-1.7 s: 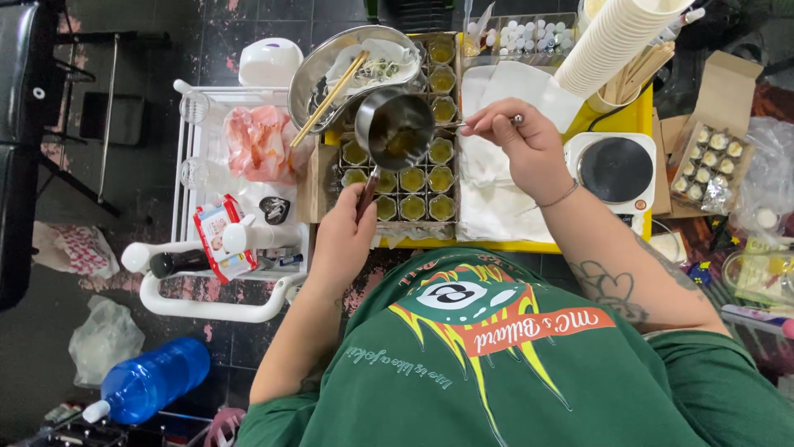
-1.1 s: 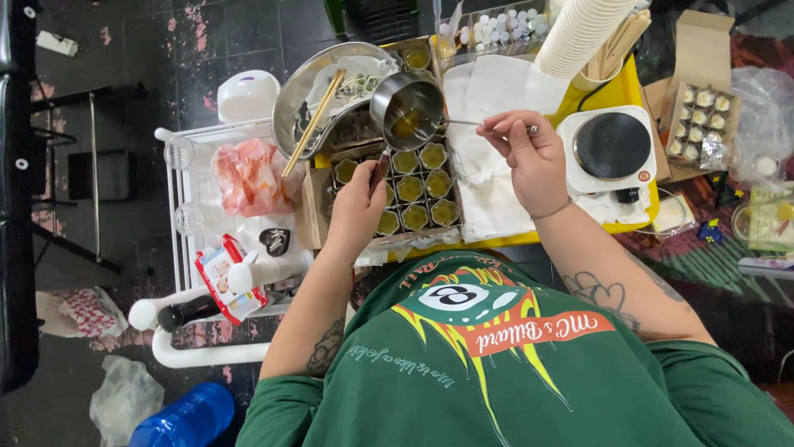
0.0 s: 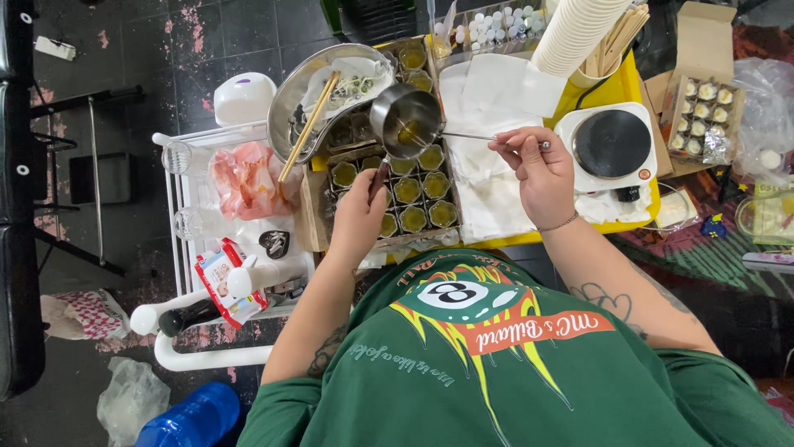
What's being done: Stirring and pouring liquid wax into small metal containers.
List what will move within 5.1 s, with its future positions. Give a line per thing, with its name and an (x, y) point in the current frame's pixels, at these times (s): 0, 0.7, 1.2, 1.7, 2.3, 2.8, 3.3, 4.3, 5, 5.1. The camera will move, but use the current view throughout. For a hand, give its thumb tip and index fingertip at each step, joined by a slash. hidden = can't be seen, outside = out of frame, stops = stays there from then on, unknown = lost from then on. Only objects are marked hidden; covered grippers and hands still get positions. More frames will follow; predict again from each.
small steel saucepan with wooden handle: (406, 120) (383, 131) (384, 132) (387, 132) (364, 132) (356, 145) (365, 147) (404, 135) (510, 154) (511, 156)
thin metal stirring rod: (476, 137) (453, 152) (451, 149) (453, 149) (437, 149) (403, 172) (410, 177) (552, 166) (545, 188) (548, 182)
left hand: (384, 190)/(379, 174) (368, 201)/(362, 181) (368, 203)/(362, 182) (369, 202)/(363, 182) (353, 206)/(346, 187) (346, 212)/(340, 192) (346, 215)/(341, 191) (376, 201)/(382, 193) (473, 215)/(479, 210) (477, 216)/(482, 213)
right hand: (531, 141)/(515, 145) (492, 158)/(478, 164) (492, 160)/(477, 164) (499, 159)/(484, 164) (484, 156)/(469, 164) (422, 175)/(414, 178) (434, 176)/(426, 180) (623, 180)/(603, 175) (534, 244)/(524, 226) (537, 245)/(528, 228)

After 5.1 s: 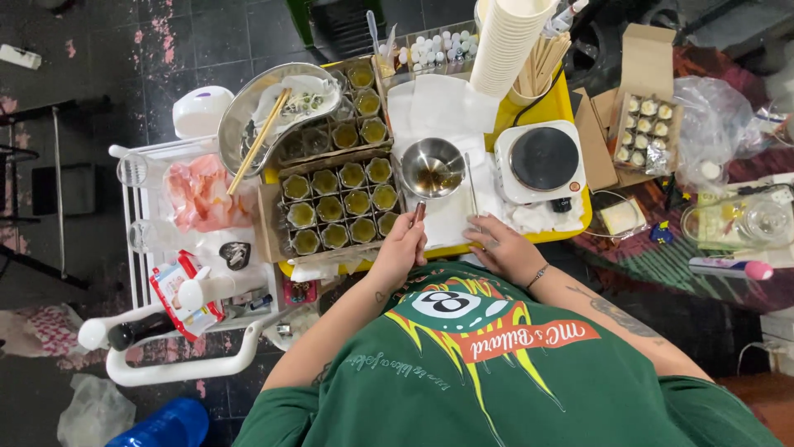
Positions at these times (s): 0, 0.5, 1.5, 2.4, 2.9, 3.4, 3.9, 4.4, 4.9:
small steel saucepan with wooden handle: (433, 169) (433, 173) (406, 164) stops
thin metal stirring rod: (473, 192) (477, 194) (451, 193) stops
pair of wooden chopsticks: (259, 140) (259, 140) (270, 139) (336, 167) (496, 201) (534, 203) (546, 183) (539, 178) (546, 189)
folded white tissue: hidden hidden hidden hidden hidden hidden (396, 124) (404, 153) (425, 158)
left hand: (420, 225)/(426, 221) (429, 226)/(423, 219) (258, 179)/(237, 179) (300, 226)/(297, 220) (372, 145)/(371, 128) (402, 94)/(411, 88) (364, 122)/(378, 111) (392, 162)/(390, 143) (442, 184)/(427, 188)
right hand: (475, 252)/(465, 235) (484, 252)/(474, 239) (437, 240)/(434, 232) (315, 210)/(276, 189) (509, 192)/(498, 178) (568, 202)/(558, 181) (589, 175)/(578, 156) (584, 158)/(566, 157) (594, 179)/(569, 182)

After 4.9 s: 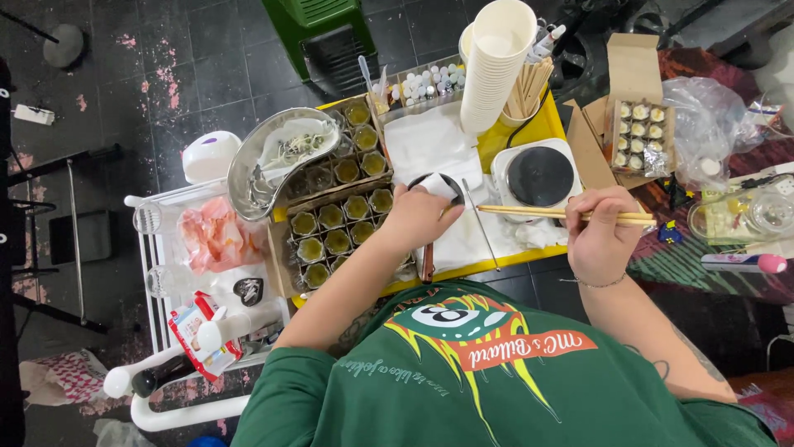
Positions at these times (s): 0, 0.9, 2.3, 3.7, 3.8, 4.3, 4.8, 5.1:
pair of wooden chopsticks: (564, 215) (459, 203) (487, 204) (476, 237) (469, 227) (482, 225) (490, 227) (477, 237)
folded white tissue: (438, 187) (429, 193) (449, 194) (441, 204) (432, 197) (438, 202) stops
left hand: (457, 212)/(442, 216) (441, 246)/(436, 256) (433, 257)/(423, 257) stops
right hand: (614, 206)/(587, 208) (450, 211)/(455, 210) (478, 206)/(487, 210) (477, 233)/(480, 241) (474, 227)/(473, 234) (489, 218)/(480, 225) (493, 240)/(497, 241) (479, 251)/(482, 249)

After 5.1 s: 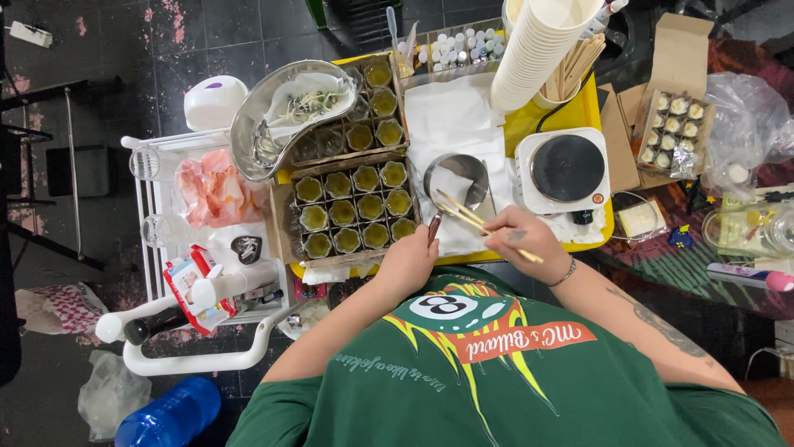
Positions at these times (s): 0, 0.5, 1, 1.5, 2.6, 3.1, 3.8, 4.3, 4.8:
pair of wooden chopsticks: (489, 228) (498, 219) (493, 226) (481, 225) (488, 204) (505, 218) (499, 191) (518, 195) (502, 208)
right hand: (489, 243)/(492, 241) (490, 230)/(499, 230) (491, 236)/(504, 240) (485, 235)/(488, 234) (496, 194)/(490, 217) (509, 220)/(509, 227) (526, 175)/(511, 191) (528, 187)/(525, 197) (485, 223)/(505, 222)

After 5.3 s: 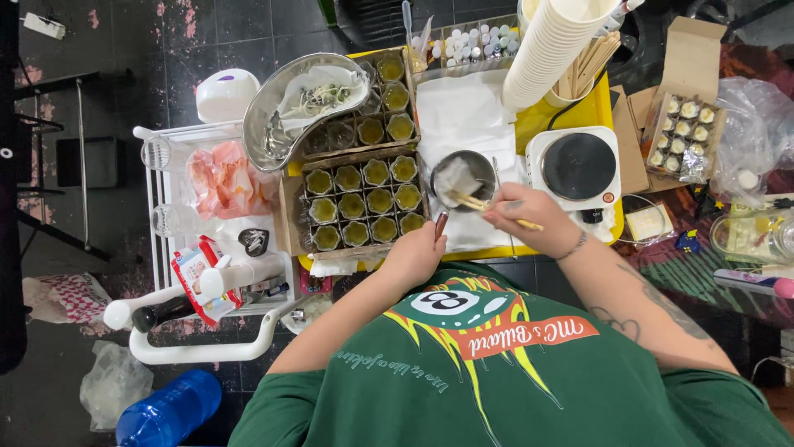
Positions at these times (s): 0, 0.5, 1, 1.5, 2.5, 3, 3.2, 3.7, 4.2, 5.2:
pair of wooden chopsticks: (496, 212) (499, 209) (493, 208) (494, 195) (500, 196) (496, 196) (506, 199) (514, 195) (505, 196) (508, 198)
folded white tissue: (457, 180) (456, 185) (451, 184) (454, 171) (454, 178) (452, 180) (474, 176) (473, 181) (464, 167) (461, 186)
right hand: (487, 223)/(494, 221) (497, 200)/(494, 214) (495, 202)/(491, 214) (501, 189)/(495, 198) (496, 183)/(492, 193) (496, 185)/(490, 198) (499, 189)/(508, 203) (512, 180)/(509, 194) (508, 194)/(503, 196) (517, 183)/(511, 199)

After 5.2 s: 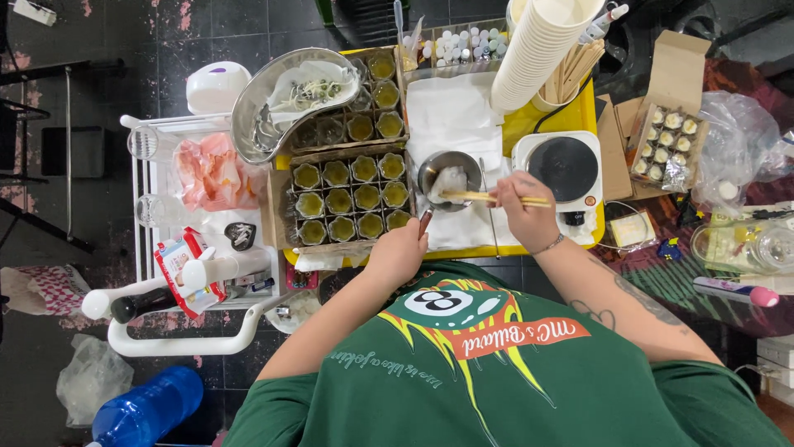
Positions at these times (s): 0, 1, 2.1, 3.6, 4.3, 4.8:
pair of wooden chopsticks: (494, 197) (481, 216) (491, 196) (497, 194) (507, 201) (504, 214)
right hand: (503, 183)/(497, 199) (479, 202)/(480, 211) (481, 188)/(490, 201) (517, 179)/(502, 197) (531, 176)/(519, 199) (518, 212)/(507, 232)

